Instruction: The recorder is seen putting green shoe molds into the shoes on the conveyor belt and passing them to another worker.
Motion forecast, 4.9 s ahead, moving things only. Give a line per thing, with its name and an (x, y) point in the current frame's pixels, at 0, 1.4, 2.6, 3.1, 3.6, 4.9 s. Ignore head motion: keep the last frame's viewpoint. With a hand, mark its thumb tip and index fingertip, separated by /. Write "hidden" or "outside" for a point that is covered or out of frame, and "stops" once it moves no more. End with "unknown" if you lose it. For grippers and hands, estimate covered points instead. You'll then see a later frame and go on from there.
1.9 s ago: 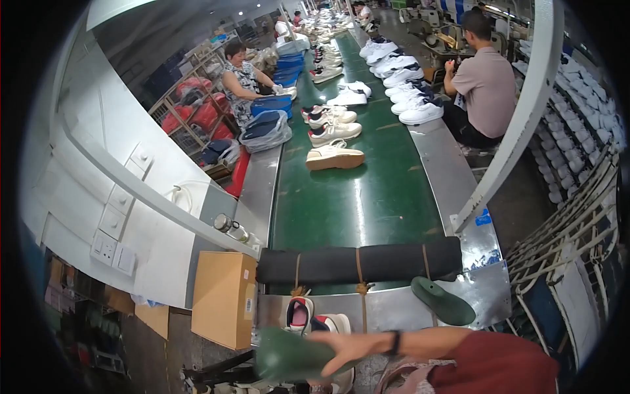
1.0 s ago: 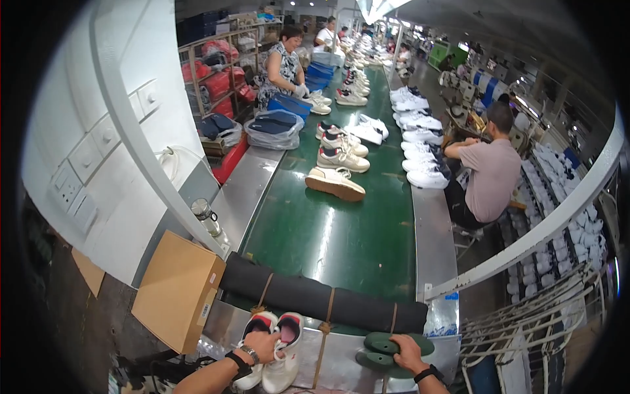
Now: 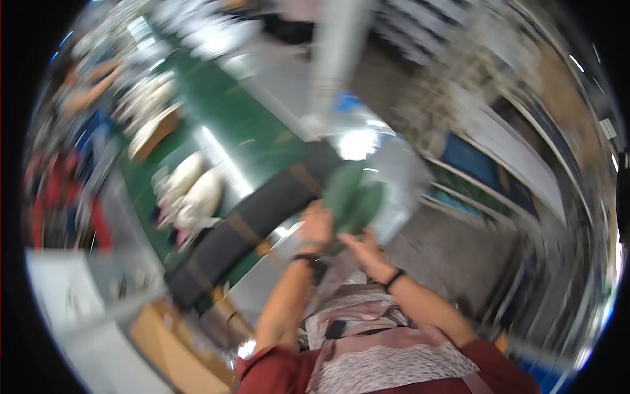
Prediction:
green shoe mold: (364, 208) (519, 225) hidden hidden hidden hidden
green shoe mold: (341, 192) (496, 257) (436, 175) hidden hidden hidden
cream sneaker with red and navy collar: hidden hidden hidden outside outside (351, 362)
left hand: (332, 217)/(324, 213) (497, 270)/(492, 252) (397, 350)/(388, 354) (426, 346)/(424, 345) (441, 330)/(437, 334) outside
right hand: (341, 241)/(348, 227) (522, 230)/(517, 226) (432, 177)/(439, 167) (421, 159)/(422, 159) (411, 202)/(409, 200) outside/(330, 389)

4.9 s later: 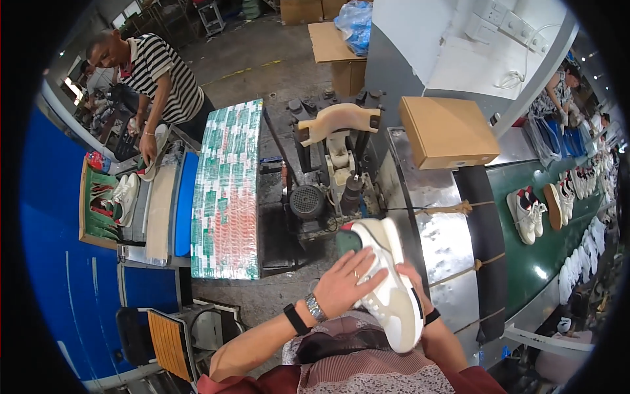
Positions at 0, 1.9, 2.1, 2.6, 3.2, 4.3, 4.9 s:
cream sneaker with red and navy collar: (389, 284) (360, 184) (368, 217) (405, 237) (434, 251) (455, 254) (455, 253)
cream sneaker with red and navy collar: (154, 153) hidden hidden hidden hidden hidden (362, 293)
green shoe mold: (348, 241) hidden (361, 181) (356, 178) (480, 303) (471, 311) (471, 311)
left hand: (364, 286)/(386, 268) (356, 234)/(361, 226) (333, 262)/(334, 246) (307, 304)/(303, 297) (427, 267)/(429, 251) (221, 227)/(214, 204) (333, 289)/(346, 268)
right hand: (397, 262)/(381, 248) (356, 234)/(398, 184) (398, 251)/(405, 227) (367, 203)/(334, 206) (473, 300)/(477, 301) (442, 270)/(457, 253) (390, 281)/(365, 281)

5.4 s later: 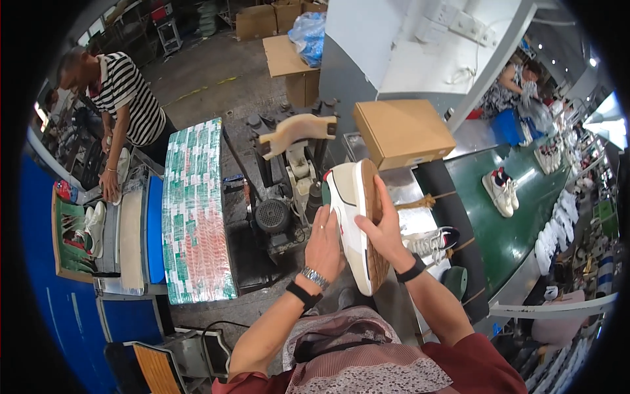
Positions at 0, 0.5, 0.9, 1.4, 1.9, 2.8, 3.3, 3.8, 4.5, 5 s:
cream sneaker with red and navy collar: (429, 243) (429, 243) (429, 243) (429, 243) (429, 243) (429, 243) (414, 236) (468, 203) (487, 196) (487, 196)
cream sneaker with red and navy collar: (358, 225) (322, 208) (318, 211) (318, 182) (309, 249) (415, 274) (399, 259) (474, 189) (501, 191) (501, 191)
green shoe mold: (454, 283) (454, 283) (454, 283) (454, 283) (454, 283) (454, 283) (454, 282) (450, 323) (424, 345) outside
green shoe mold: (326, 191) hidden hidden hidden (307, 197) (477, 285) (463, 308) (457, 305) (441, 330) outside
left hand: (341, 247)/(336, 212) (334, 224)/(307, 203) (320, 235)/(331, 233) (319, 206)/(324, 204) (291, 216)/(295, 211) (436, 279)/(435, 255) (425, 261)/(421, 245) (489, 182)/(484, 176) (433, 332)/(434, 324) outside/(410, 391)
right hand: (360, 217)/(378, 178) (305, 203)/(324, 153) (312, 215)/(330, 165) (316, 226)/(340, 173) (335, 204)/(308, 211) (465, 304)/(487, 294) (443, 285)/(463, 282) (423, 313)/(435, 301) (417, 340)/(404, 344) outside

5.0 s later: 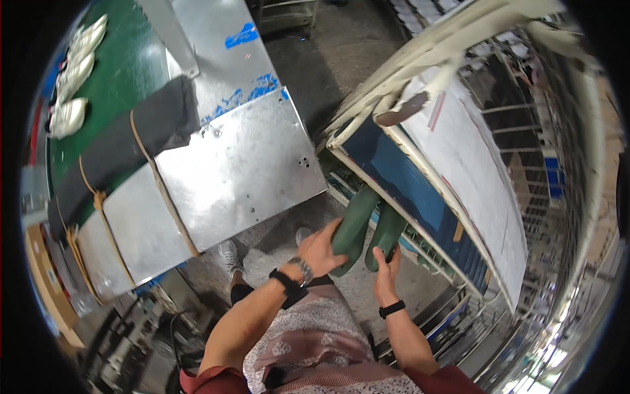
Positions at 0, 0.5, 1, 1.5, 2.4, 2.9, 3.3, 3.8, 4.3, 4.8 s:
green shoe mold: (386, 234) (382, 198) hidden hidden hidden hidden hidden hidden hidden hidden
green shoe mold: (353, 228) (345, 169) hidden hidden hidden hidden hidden hidden hidden hidden
cream sneaker with red and navy collar: hidden hidden outside outside outside outside (113, 383) (110, 384) outside (116, 340)
green shoe mold: hidden hidden outside outside hidden hidden hidden hidden (122, 392) (115, 393)
left hand: (345, 257)/(338, 218) (370, 190)/(362, 181) (244, 371)/(233, 371) outside (131, 387)/outside (131, 380)/outside (138, 376)/(133, 371) (121, 389)/(108, 363) outside (186, 379)/(179, 374)
right hand: (373, 248)/(392, 238) (391, 194)/(391, 192) (341, 208)/(344, 198) (224, 302)/(219, 277) unknown

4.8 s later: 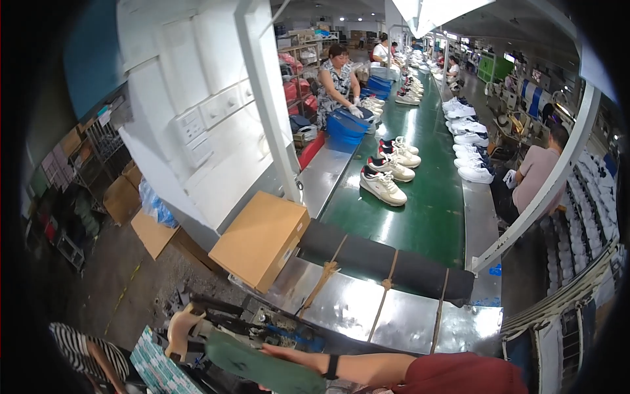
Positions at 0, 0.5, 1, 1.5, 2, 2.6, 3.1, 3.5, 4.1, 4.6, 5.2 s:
cream sneaker with red and navy collar: (317, 350) (352, 298) (358, 301) stops
green shoe mold: (258, 363) (412, 318) stops
cream sneaker with red and navy collar: outside outside outside outside outside outside outside outside outside outside (273, 346)
green shoe mold: hidden hidden hidden hidden hidden hidden hidden outside hidden hidden (194, 382)
left hand: outside (353, 337)/(344, 319) outside (326, 383)/(323, 382) (323, 391)/(316, 391) (320, 390)/(314, 389) unknown
right hand: (267, 347)/(252, 364) (403, 317)/(411, 307) (404, 320)/(411, 309) (403, 315)/(410, 303) (528, 164)/(534, 127) (508, 165)/(514, 128) (515, 153)/(520, 113) (335, 271)/(297, 222) (238, 377)/(223, 366) (323, 389)/(323, 383) (249, 356)/(233, 320)

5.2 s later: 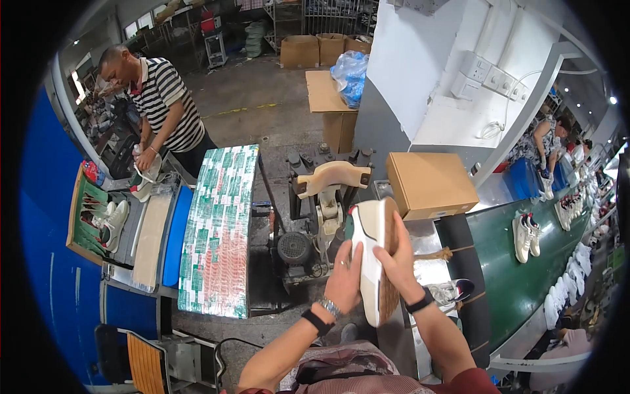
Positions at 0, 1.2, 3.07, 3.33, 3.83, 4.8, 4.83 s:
cream sneaker with red and navy collar: (445, 294) (445, 294) (445, 294) (452, 288) (472, 267) (511, 288) (511, 288)
green shoe mold: (447, 345) (447, 345) (447, 345) (447, 345) (440, 355) (426, 372) (425, 374)
cream sneaker with red and navy collar: (375, 260) (397, 252) (473, 311) (484, 312) (494, 286) (526, 282) (526, 282)
green shoe mold: (349, 228) hidden (516, 333) (509, 348) (508, 336) (481, 381) (482, 386)
left hand: (360, 283)/(360, 245) (369, 284)/(377, 279) (424, 325)/(427, 308) (441, 314)/(446, 300) (467, 295)/(460, 282) (434, 352)/(427, 349) (432, 356)/(424, 354)
right hand: (376, 250)/(396, 214) (337, 260)/(358, 220) (468, 352)/(486, 347) (454, 355)/(466, 351) (443, 337)/(466, 336) (428, 358)/(414, 372) (423, 363)/(411, 375)

